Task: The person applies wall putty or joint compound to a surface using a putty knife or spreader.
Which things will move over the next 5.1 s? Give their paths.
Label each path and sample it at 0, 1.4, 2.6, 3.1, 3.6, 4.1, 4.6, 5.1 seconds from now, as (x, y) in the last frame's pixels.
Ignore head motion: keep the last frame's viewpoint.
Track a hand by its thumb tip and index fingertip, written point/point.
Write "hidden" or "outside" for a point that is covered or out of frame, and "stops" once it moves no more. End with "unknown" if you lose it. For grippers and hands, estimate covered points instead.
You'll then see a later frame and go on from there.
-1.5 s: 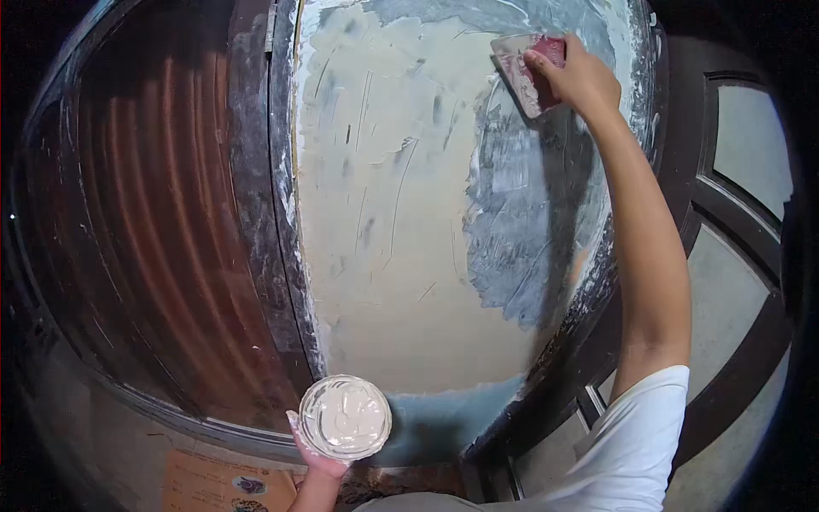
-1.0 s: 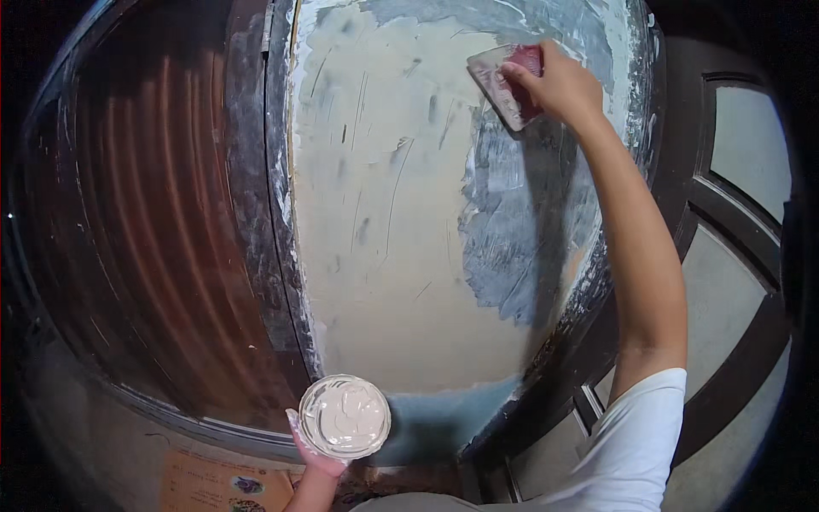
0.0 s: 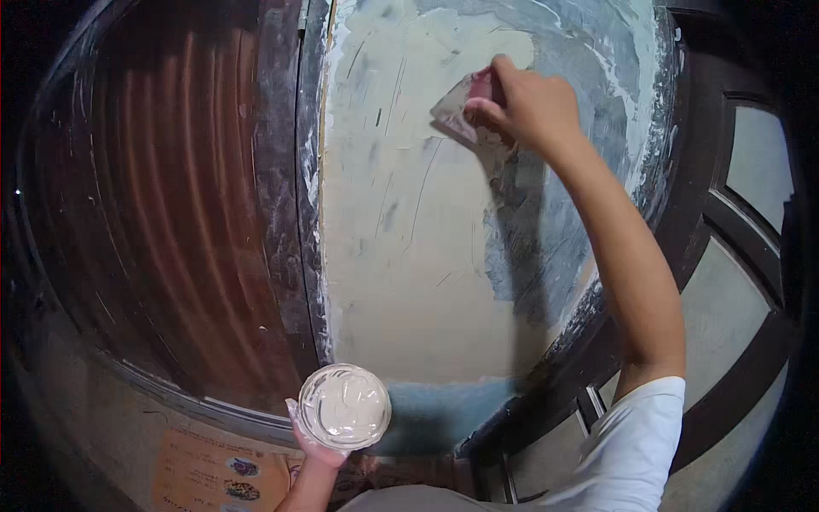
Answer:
red putty spreader: (468, 109) (530, 93) (420, 76) (431, 55) (397, 253) (437, 231) (383, 370) (402, 379)
round lid with putty: (344, 406) hidden (338, 409) (323, 408) (320, 406) (315, 408) (329, 406) (346, 414)
right hand: (474, 102)/(504, 75) (524, 86)/(561, 78) (417, 66)/(449, 38) (436, 38)/(469, 22) (407, 252)/(415, 230) (441, 231)/(464, 209) (391, 363)/(398, 335) (407, 373)/(416, 349)

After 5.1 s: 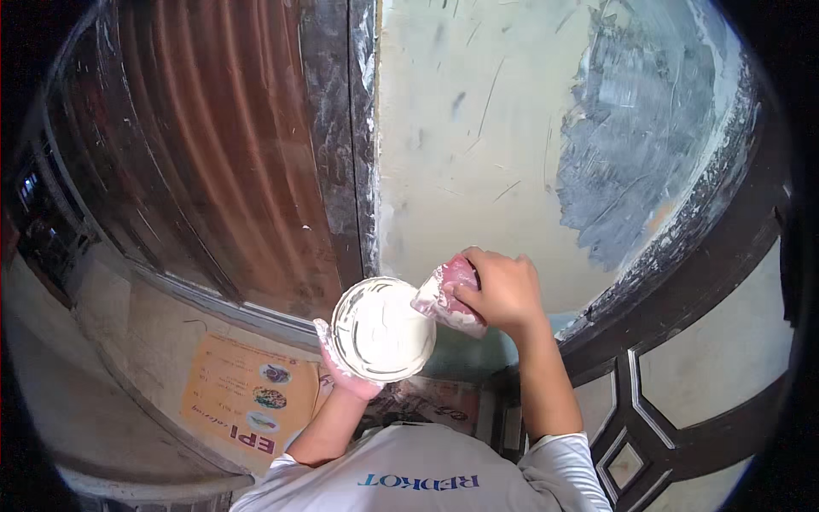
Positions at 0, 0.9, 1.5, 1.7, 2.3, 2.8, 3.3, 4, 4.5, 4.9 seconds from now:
red putty spreader: (449, 296) (506, 299) (522, 226) (562, 202) (581, 190) (527, 226) (512, 159) (523, 98) (502, 118) (501, 97)
round lid with putty: (383, 329) (448, 359) (381, 331) (371, 323) (361, 305) (355, 304) (354, 304) (353, 306) (349, 307) (345, 302)
left hand: (316, 323)/(368, 295) (394, 344)/(439, 327) (324, 322)/(368, 302) (320, 308)/(364, 292) (313, 280)/(356, 273) (309, 284)/(349, 275) (306, 285)/(347, 277) (305, 286)/(344, 277) (302, 287)/(339, 276) (298, 286)/(339, 275)
right hand: (456, 289)/(469, 264) (504, 300)/(519, 292) (530, 226)/(546, 217) (561, 203)/(584, 198) (583, 189)/(609, 192) (531, 233)/(552, 229) (522, 166)/(546, 153) (531, 96)/(557, 79) (508, 118)/(535, 93) (509, 91)/(532, 71)

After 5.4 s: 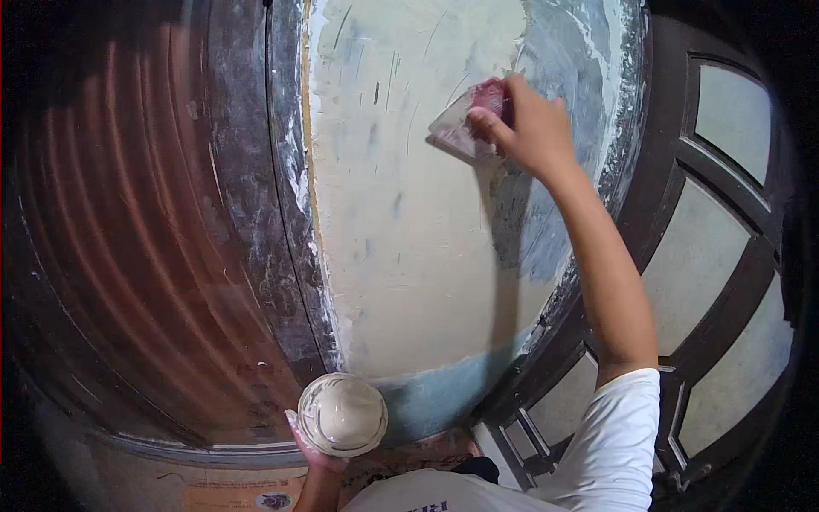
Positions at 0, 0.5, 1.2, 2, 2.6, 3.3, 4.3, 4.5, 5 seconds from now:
red putty spreader: (468, 123) (538, 187) (478, 369) (490, 362) (489, 357) (481, 366) (492, 359) (503, 347) (498, 364)
round lid with putty: (342, 415) (354, 417) (406, 410) (457, 407) (460, 404) (456, 405) (456, 402) (450, 402) (448, 403)
left hand: (287, 415)/(320, 391) (297, 420)/(331, 397) (354, 415)/(388, 388) (430, 427)/(443, 395) (420, 429)/(440, 390) (418, 432)/(435, 394) (415, 432)/(432, 392) (410, 434)/(425, 392) (408, 433)/(424, 393)
right hand: (472, 111)/(503, 87) (553, 171)/(566, 170) (480, 350)/(483, 346) (490, 344)/(484, 340) (490, 339)/(481, 331) (484, 348)/(474, 328) (495, 339)/(485, 317) (511, 336)/(503, 320) (509, 359)/(506, 352)

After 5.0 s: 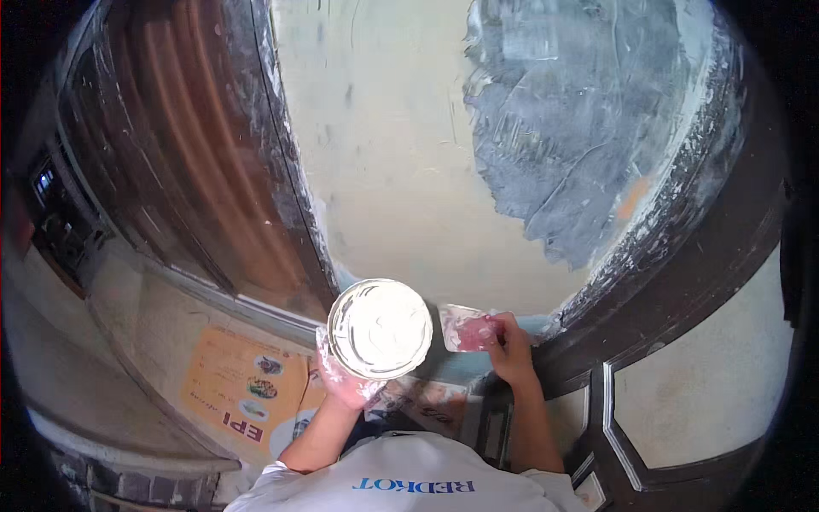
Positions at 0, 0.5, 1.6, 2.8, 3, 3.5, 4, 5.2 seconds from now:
red putty spreader: (470, 329) (501, 284) (553, 24) outside outside (487, 270) (382, 258) (449, 305)
round lid with putty: (380, 329) (346, 288) (327, 276) (326, 275) (317, 278) (325, 281) (332, 288) (334, 299)
left hand: (323, 328)/(362, 303) (304, 293)/(331, 267) (288, 278)/(321, 254) (286, 278)/(316, 254) (279, 281)/(309, 256) (289, 283)/(319, 259) (301, 283)/(331, 264) (298, 295)/(332, 280)
right hand: (483, 330)/(489, 323) (520, 288)/(519, 283) outside unknown

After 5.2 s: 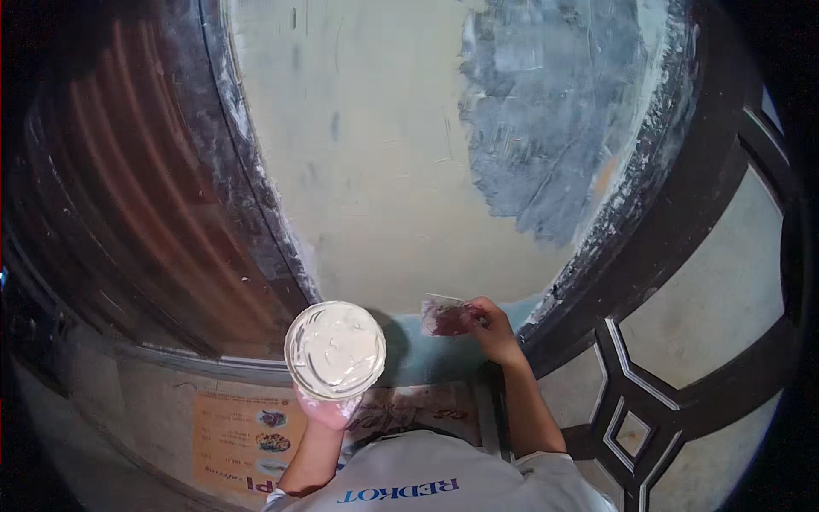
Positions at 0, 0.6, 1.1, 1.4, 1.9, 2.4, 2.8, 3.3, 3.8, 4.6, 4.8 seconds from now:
red putty spreader: (450, 316) (521, 266) (514, 263) (516, 298) (517, 307) (523, 273) (520, 197) (492, 127) (537, 45) (393, 291) (381, 301)
round lid with putty: (335, 349) (348, 353) (357, 352) (354, 354) (354, 351) (371, 349) (360, 348) (356, 348) (352, 347) (343, 343) (334, 342)
left hand: (296, 358)/(326, 330) (307, 359)/(339, 334) (319, 356)/(349, 335) (315, 353)/(346, 332) (315, 350)/(348, 331) (330, 345)/(365, 321) (321, 353)/(351, 328) unknown
right hand: (462, 315)/(461, 311) (539, 266)/(535, 263) (529, 267)/(528, 263) (529, 298)/(524, 296) (532, 310)/(530, 310) (528, 301)/(542, 287) (535, 200)/(546, 180) (501, 119)/(510, 98) (543, 33)/(566, 19) (393, 273)/(404, 251) (379, 282)/(389, 260)

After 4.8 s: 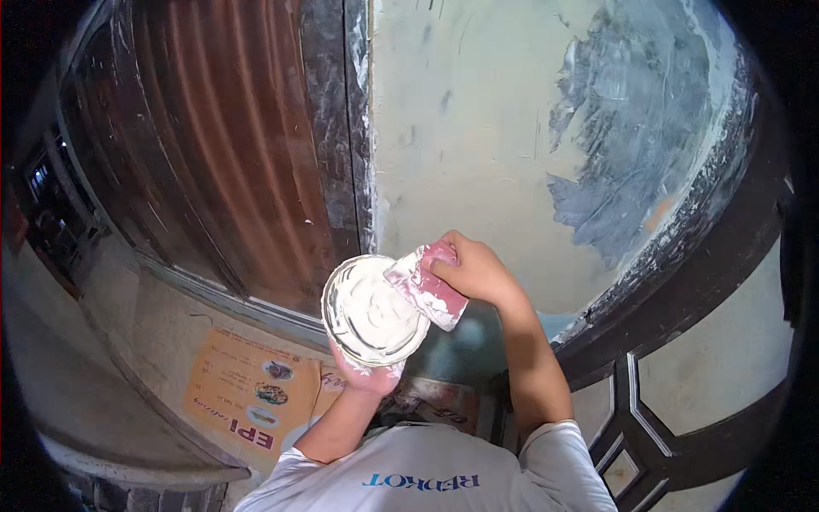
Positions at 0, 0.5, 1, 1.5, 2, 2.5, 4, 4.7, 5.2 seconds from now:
red putty spreader: (429, 283) (449, 296) (472, 281) (584, 165) (591, 123) (576, 160) (613, 57) (572, 215) (445, 277)
round lid with putty: (375, 311) (374, 306) (378, 307) (386, 311) (379, 308) (389, 309) (388, 307) (395, 305) (400, 309)
left hand: (330, 322)/(365, 288) (327, 311)/(362, 280) (335, 308)/(371, 280) (338, 307)/(380, 281) (337, 300)/(376, 274) (340, 298)/(384, 275) (347, 296)/(390, 275) stops
right hand: (432, 264)/(445, 246) (452, 280)/(459, 257) (485, 285)/(501, 264) (593, 167)/(608, 152) (610, 121)/(622, 102) (594, 150)/(604, 128) (628, 51)/(641, 44) (582, 201)/(596, 186) (458, 266)/(461, 238)

